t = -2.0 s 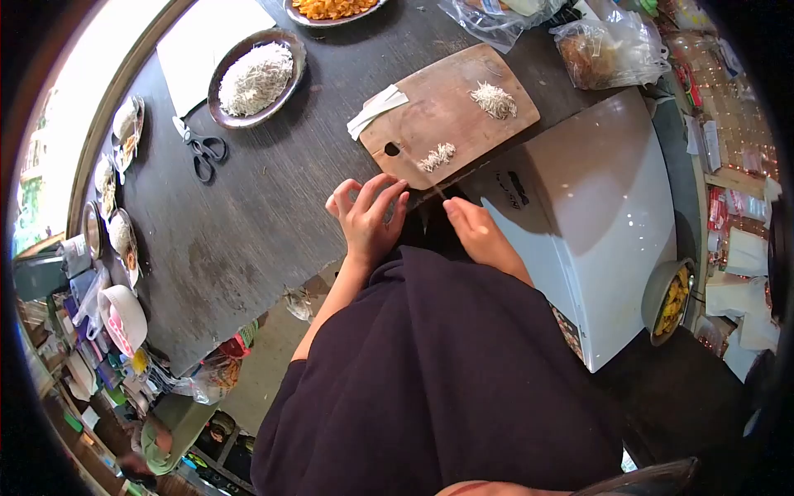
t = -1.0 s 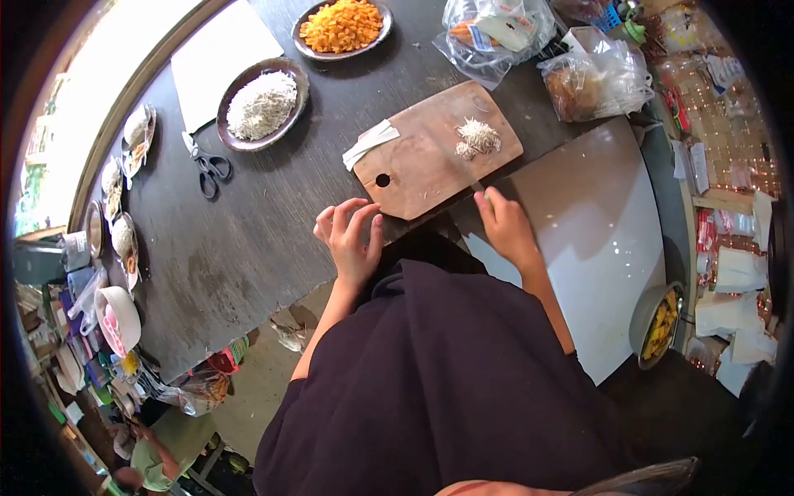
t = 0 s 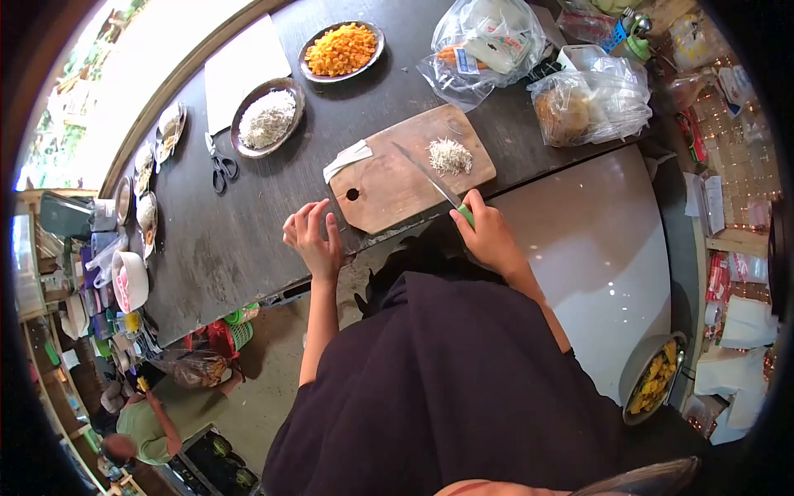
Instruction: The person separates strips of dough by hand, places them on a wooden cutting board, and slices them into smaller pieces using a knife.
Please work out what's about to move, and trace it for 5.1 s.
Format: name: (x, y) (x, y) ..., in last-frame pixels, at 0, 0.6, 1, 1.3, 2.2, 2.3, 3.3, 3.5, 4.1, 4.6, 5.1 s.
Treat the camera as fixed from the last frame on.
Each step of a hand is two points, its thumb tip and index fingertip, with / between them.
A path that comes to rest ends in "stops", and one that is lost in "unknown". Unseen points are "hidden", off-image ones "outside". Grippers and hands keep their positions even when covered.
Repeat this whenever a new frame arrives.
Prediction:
green-handled knife: (448, 195) (458, 185) (449, 195) (468, 161) (457, 128) stops
white dough strip: (350, 160) (350, 160) (350, 160) (350, 160) (348, 156) (350, 157) (353, 158) (355, 157) (344, 172) (346, 206) (408, 235)
left hand: (329, 211)/(326, 199) (327, 209)/(321, 198) (336, 193)/(325, 179) (343, 166)/(335, 145) (350, 157)/(347, 149) (352, 156)/(347, 150) (350, 158)/(348, 151) (351, 159)/(348, 149) (338, 174)/(333, 167) (335, 205)/(339, 196) (393, 237)/(396, 230)
right hand: (453, 208)/(466, 205) (467, 202)/(479, 198) (463, 212)/(476, 211) (478, 181)/(491, 176) (404, 150)/(409, 137) (378, 157)/(379, 139) (363, 158)/(365, 148) (363, 158)/(365, 149) (344, 174)/(345, 166) (349, 204)/(340, 193) (409, 240)/(405, 227)

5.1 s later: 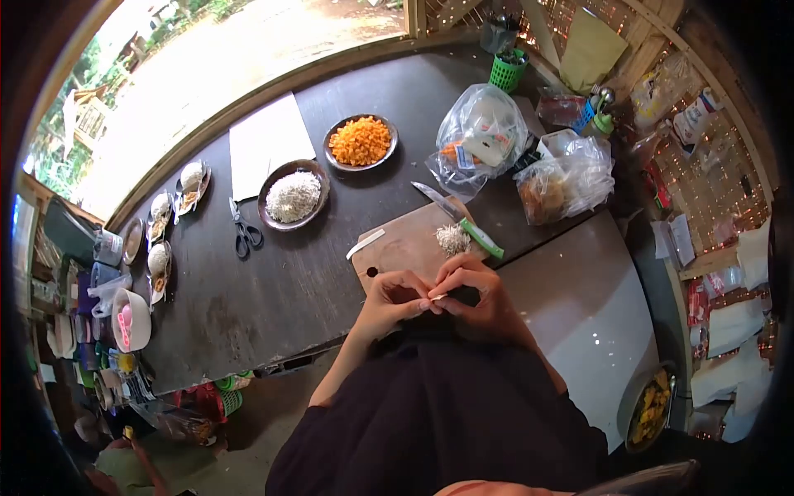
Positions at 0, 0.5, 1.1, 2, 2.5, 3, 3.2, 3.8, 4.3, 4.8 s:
white dough strip: (434, 299) (457, 328) (451, 392) (371, 461) (373, 381) (396, 312) (390, 311) (397, 289) (387, 295) (389, 299)
left hand: (424, 300)/(425, 296) (449, 334)/(448, 328) (448, 395)/(442, 384) (354, 461)/(343, 457) (346, 389)/(340, 382) (369, 327)/(364, 325) (372, 324)/(360, 322) (382, 299)/(369, 291) (381, 302)/(374, 294) (366, 309)/(361, 303)
right hand: (436, 302)/(435, 292) (458, 326)/(457, 319) (466, 379)/(470, 375) (391, 451)/(395, 449) (396, 366)/(401, 362) (415, 296)/(419, 293) (410, 292)/(414, 289) (422, 272)/(426, 265) (406, 283)/(404, 271) (404, 293)/(403, 289)

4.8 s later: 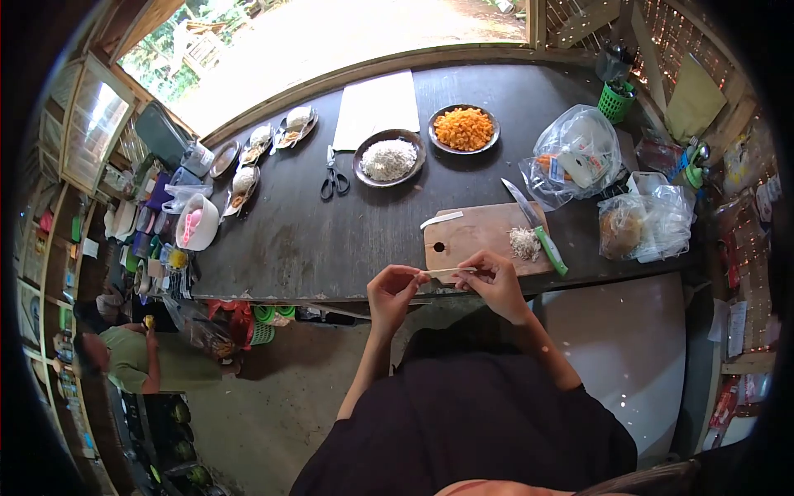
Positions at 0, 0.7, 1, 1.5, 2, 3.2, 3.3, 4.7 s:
white dough strip: (444, 272) (460, 284) (448, 287) (424, 288) (397, 280) (424, 246) (438, 238) (477, 186)
left hand: (420, 274)/(417, 267) (453, 285)/(449, 274) (442, 289)/(438, 277) (432, 291)/(428, 281) (421, 283)/(417, 273) (440, 267)/(440, 257) (443, 257)/(443, 250) (464, 231)/(453, 223)
right hand: (461, 272)/(461, 267) (474, 279)/(469, 270) (461, 286)/(457, 273) (448, 287)/(444, 275) (438, 278)/(437, 265) (466, 261)/(467, 256) (477, 256)/(477, 252) (539, 241)/(548, 229)

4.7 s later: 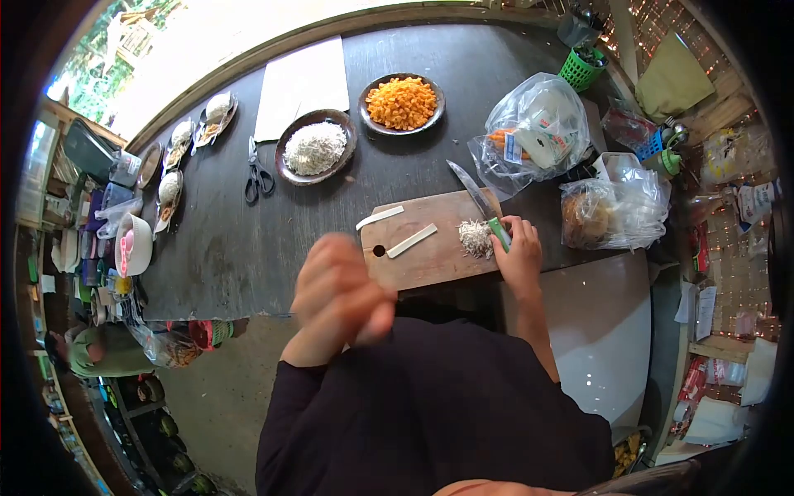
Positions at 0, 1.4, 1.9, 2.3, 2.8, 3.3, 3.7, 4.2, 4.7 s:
green-handled knife: (485, 210) (461, 252) (447, 247) (450, 241) (445, 243) (445, 251) stops
white dough strip: (412, 241) (421, 236) (420, 238) (426, 236) (424, 236) (429, 233) (426, 231) hidden hidden
left hand: (395, 325)/(383, 289) (424, 246)/(427, 234) (423, 239)/(425, 229) stops
right hand: (494, 234)/(504, 220) (467, 278)/(465, 242) (461, 276)/(447, 235) (460, 268)/(452, 229) (458, 270)/(448, 234) (459, 284)/(445, 241) stops

